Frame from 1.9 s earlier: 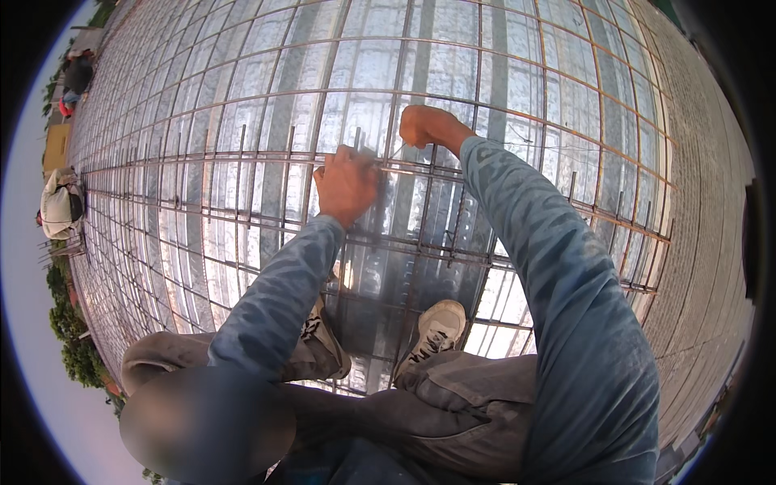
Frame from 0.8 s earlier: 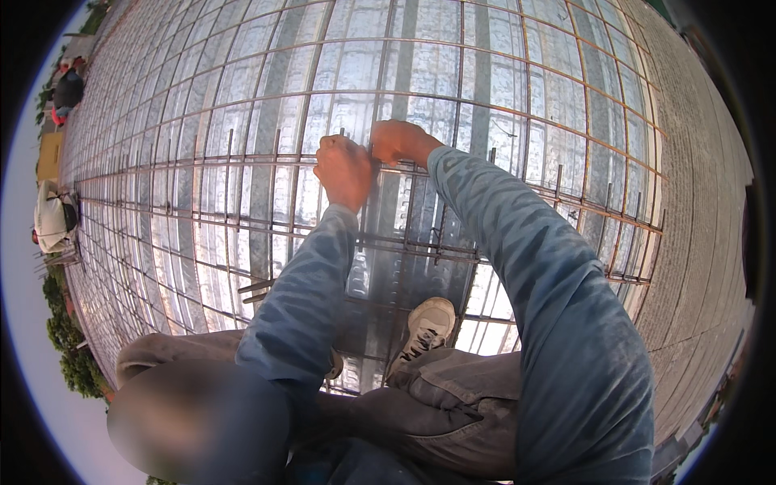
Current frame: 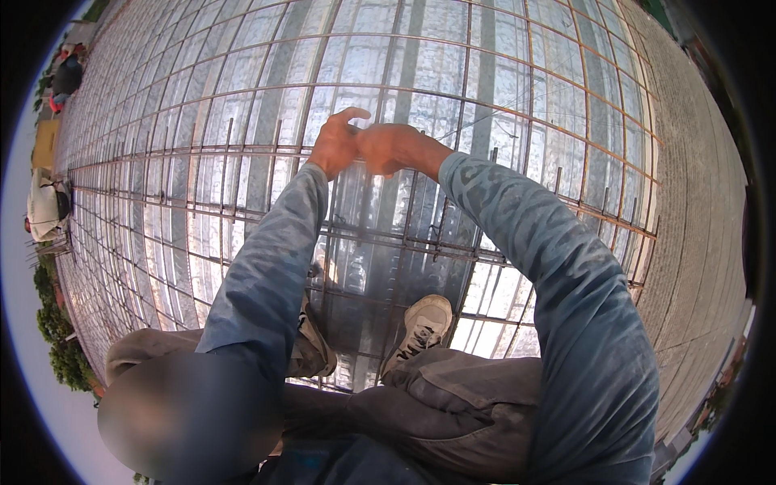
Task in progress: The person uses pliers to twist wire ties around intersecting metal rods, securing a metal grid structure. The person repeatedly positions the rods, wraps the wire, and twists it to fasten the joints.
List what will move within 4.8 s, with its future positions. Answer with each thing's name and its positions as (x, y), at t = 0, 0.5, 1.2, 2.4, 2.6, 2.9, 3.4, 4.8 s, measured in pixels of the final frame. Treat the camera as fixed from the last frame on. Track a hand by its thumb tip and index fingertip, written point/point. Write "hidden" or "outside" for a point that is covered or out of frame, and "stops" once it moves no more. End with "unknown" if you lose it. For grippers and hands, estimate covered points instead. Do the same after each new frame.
metal pincer pliers with dark handles: (312, 270) (312, 270) (312, 270) (286, 256) (268, 228) (50, 295) (361, 52) (391, 126)
length of thin tie wire: (360, 141) (373, 144) (371, 139) (398, 135) (398, 135) (398, 135) (398, 135) (407, 159)
left hand: (368, 138)/(369, 128) (388, 154)/(379, 134) (363, 135)/(369, 132) (288, 260)/(289, 250) (298, 203)/(286, 200) (279, 27)/(280, 29) (428, 154)/(451, 170) (435, 151)/(444, 140)
right hand: (382, 169)/(380, 165) (375, 131)/(376, 128) (390, 159)/(385, 158) (345, 90)/(351, 93) (323, 147)/(323, 125) (270, 134)/(295, 142) (421, 81)/(424, 63) (425, 143)/(436, 112)

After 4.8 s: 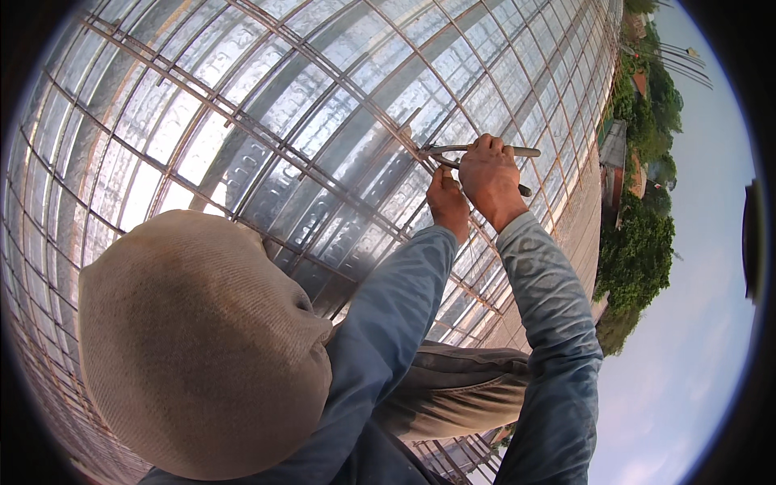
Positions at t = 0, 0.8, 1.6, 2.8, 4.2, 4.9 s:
metal pincer pliers with dark handles: (470, 155) (465, 178) (472, 151) (473, 168) (465, 159) (492, 197)
left hand: (447, 171)/(454, 166) (437, 158)/(463, 164) (451, 139)/(468, 142) (470, 141)/(471, 147) (455, 141)/(464, 148) (469, 169)/(472, 174)
right hand: (464, 174)/(481, 156) (469, 189)/(473, 194) (506, 150)/(510, 146) (508, 197)/(511, 188) (492, 189)/(494, 172) (481, 230)/(470, 206)

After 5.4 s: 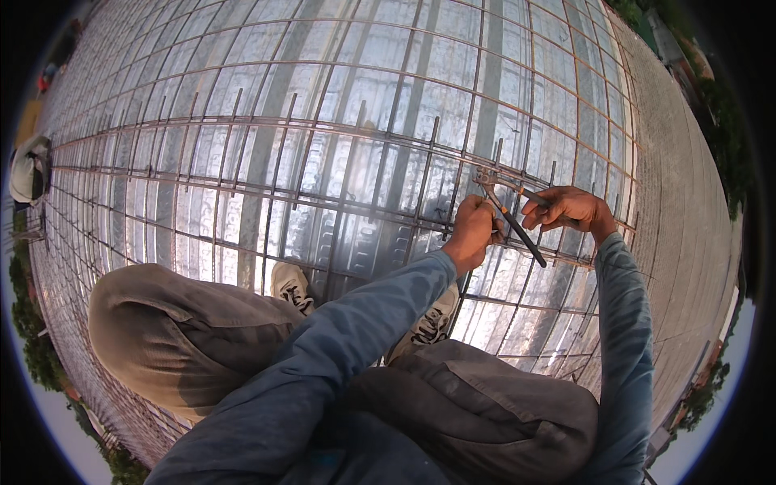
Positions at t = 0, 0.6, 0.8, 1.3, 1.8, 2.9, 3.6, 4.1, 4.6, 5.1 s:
metal pincer pliers with dark handles: (506, 206) (522, 216) (506, 218) (492, 256) stops
length of thin tie wire: (502, 230) (518, 181) (505, 195) (461, 157) (429, 117) (383, 218) (383, 207) (383, 208) (401, 181) (388, 205)
left hand: (492, 201)/(493, 203) (512, 210)/(511, 212) (492, 202)/(495, 201) (465, 166)/(467, 169) (355, 221)/(352, 224) (367, 228)/(368, 224) (370, 229)/(369, 228) (369, 221)/(363, 222) (374, 217)/(373, 217) (373, 216)/(367, 217)
right hand: (545, 222)/(529, 213) (536, 182)/(525, 179) (523, 189)/(517, 194) (467, 159)/(461, 163) (423, 112)/(425, 118) (397, 212)/(395, 220) (390, 206)/(406, 207) (392, 204)/(401, 204) (416, 172)/(421, 177) (401, 205)/(402, 203)

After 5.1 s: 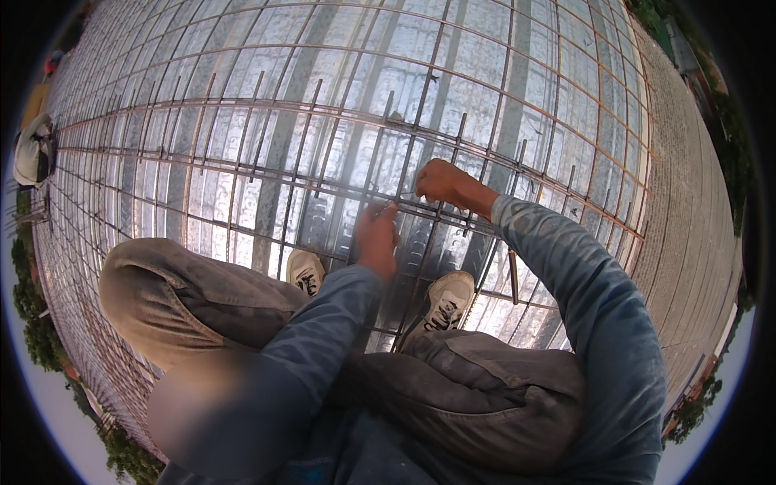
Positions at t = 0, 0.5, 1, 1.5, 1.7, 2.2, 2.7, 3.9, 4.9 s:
length of thin tie wire: (409, 196) (404, 199) (406, 199) (404, 201) (406, 202) (403, 201) (401, 201) (395, 198) (390, 194)
right hand: (421, 198)/(422, 196) (420, 203)/(423, 199) (414, 197)/(424, 200) (421, 206)/(420, 201) (426, 208)/(423, 201) (416, 199)/(420, 195) (410, 196)/(418, 190) (408, 195)/(396, 197) (418, 192)/(397, 194)

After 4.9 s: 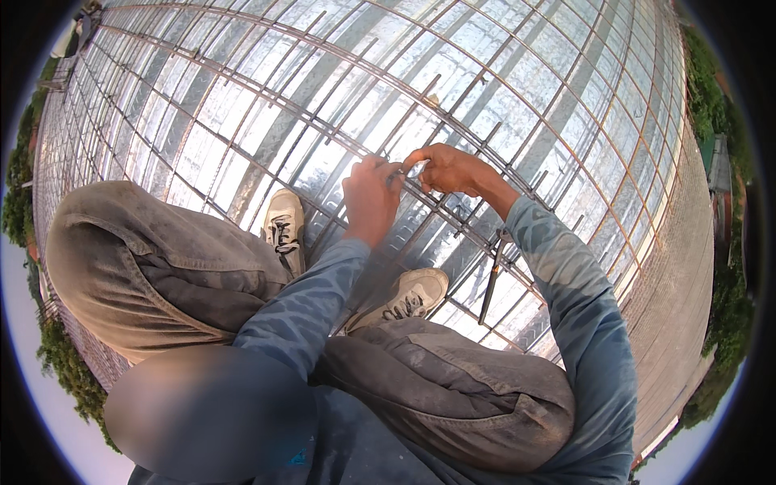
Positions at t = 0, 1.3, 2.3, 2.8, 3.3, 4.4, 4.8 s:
length of thin tie wire: (401, 171) (403, 182) (421, 168) (419, 169) (419, 185) (435, 251) (429, 205)
left hand: (401, 179)/(398, 170) (407, 183)/(410, 174) (409, 185)/(401, 184) (414, 187)/(406, 174) (408, 175)/(406, 176) (411, 177)/(423, 188) (411, 178)/(430, 188)
right hand: (428, 180)/(408, 174) (411, 189)/(412, 193) (430, 167)/(442, 169) (429, 167)/(440, 168) (435, 194)/(440, 197) (460, 291)/(445, 293) (496, 268)/(530, 235)

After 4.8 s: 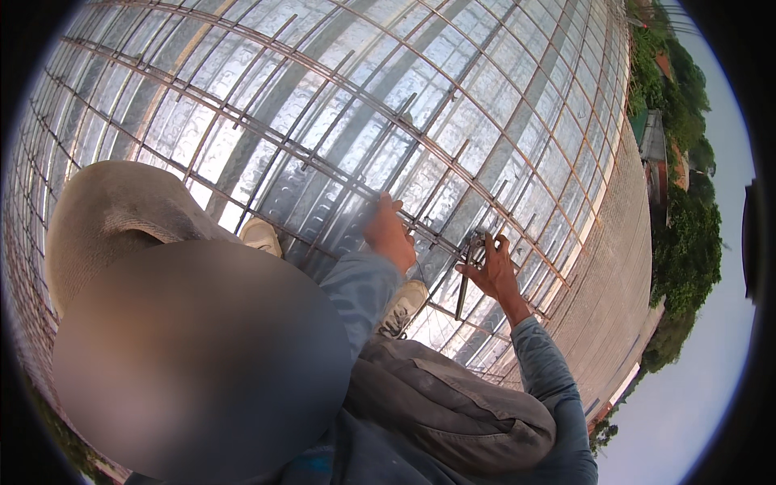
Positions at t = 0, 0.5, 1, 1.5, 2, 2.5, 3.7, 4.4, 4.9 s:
metal pincer pliers with dark handles: (477, 262) (483, 257) (454, 212) (446, 207) (443, 219) (445, 225) (448, 211) (445, 215) (449, 199)
left hand: (383, 195)/(400, 203) (395, 204)/(396, 205) (403, 211)/(414, 210) (404, 212)/(419, 212) (416, 191)/(440, 194) (425, 190)/(436, 206) (427, 184)/(447, 188) (420, 182)/(434, 196) (433, 179)/(442, 188)
right hand: (462, 268)/(490, 235) (474, 256)/(480, 229) (448, 218)/(445, 212) (417, 214)/(430, 207) (431, 220)/(440, 215) (470, 248)/(478, 239) (483, 235)/(491, 238) (467, 231)/(480, 229) (483, 196)/(485, 190)

